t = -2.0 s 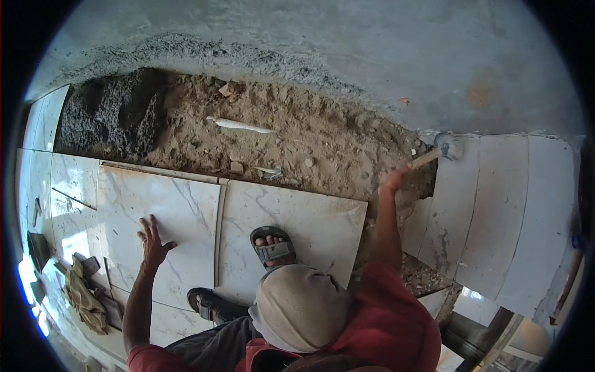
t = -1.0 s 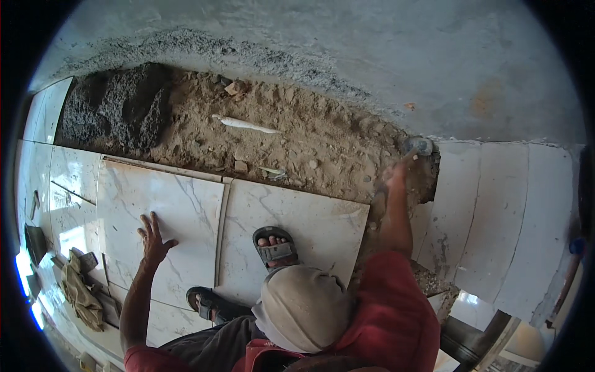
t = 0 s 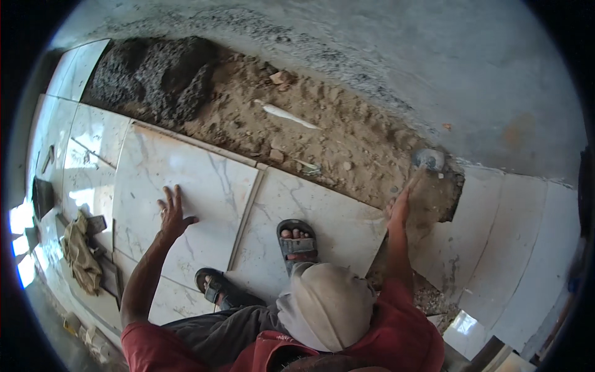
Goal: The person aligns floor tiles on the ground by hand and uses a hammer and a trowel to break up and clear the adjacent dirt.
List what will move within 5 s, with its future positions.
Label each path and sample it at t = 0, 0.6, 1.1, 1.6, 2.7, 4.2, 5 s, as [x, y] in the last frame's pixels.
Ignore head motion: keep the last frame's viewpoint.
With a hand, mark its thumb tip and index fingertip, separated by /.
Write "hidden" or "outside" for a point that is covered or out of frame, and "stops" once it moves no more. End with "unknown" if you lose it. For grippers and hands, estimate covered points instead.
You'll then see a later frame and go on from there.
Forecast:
rubber mallet with wooden handle: [424, 165] [335, 234] [343, 238] stops
pointed trowel with wooden handle: hidden [399, 254] [404, 226] [419, 214] [375, 150] [403, 205] [396, 204]
left hand: [194, 222]/[176, 186] [199, 221]/[181, 185] [193, 218]/[177, 184] [192, 219]/[177, 185] [189, 220]/[173, 187] [205, 211]/[191, 175] [192, 221]/[176, 186]
right hand: [407, 188]/[396, 195] [354, 277]/[361, 275] [396, 251]/[407, 245] [402, 237]/[407, 235] [355, 169]/[356, 168] [383, 200]/[386, 200] [375, 198]/[375, 199]

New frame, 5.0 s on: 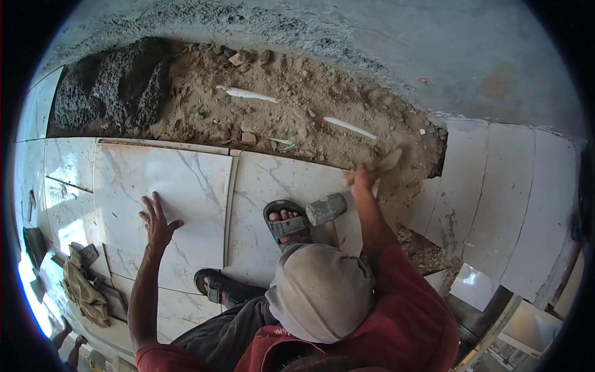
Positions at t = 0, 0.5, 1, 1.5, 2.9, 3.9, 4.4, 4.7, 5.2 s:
pointed trowel with wooden handle: [382, 166] [388, 165] [392, 171] [340, 149] [330, 147] [312, 111] [254, 94] [255, 66] [246, 94]
right hand: [359, 163]/[360, 164] [360, 160]/[360, 161] [370, 158]/[369, 161] [310, 158]/[312, 159] [359, 151]/[361, 139] [310, 126]/[305, 135] [269, 115]/[275, 100] [274, 85]/[281, 81] [272, 102]/[275, 93]

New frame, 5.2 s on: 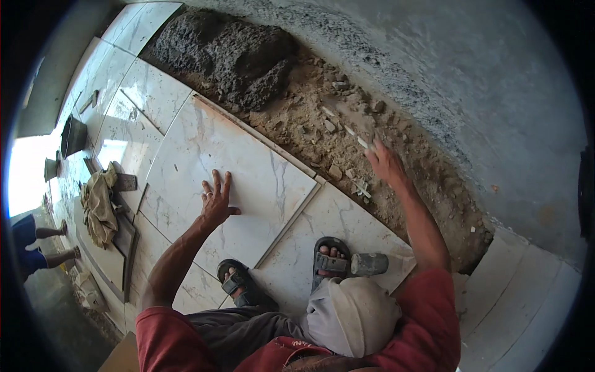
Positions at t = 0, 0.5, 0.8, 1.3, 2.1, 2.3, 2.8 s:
pointed trowel with wooden handle: [351, 131] [332, 111] [338, 132] [285, 115] [336, 109] [311, 109] [334, 102]
right hand: [371, 151]/[375, 144] [343, 129]/[350, 123] [350, 158]/[355, 148] [316, 123]/[314, 116] [358, 136]/[356, 122] [336, 134]/[333, 121] [353, 128]/[355, 115]

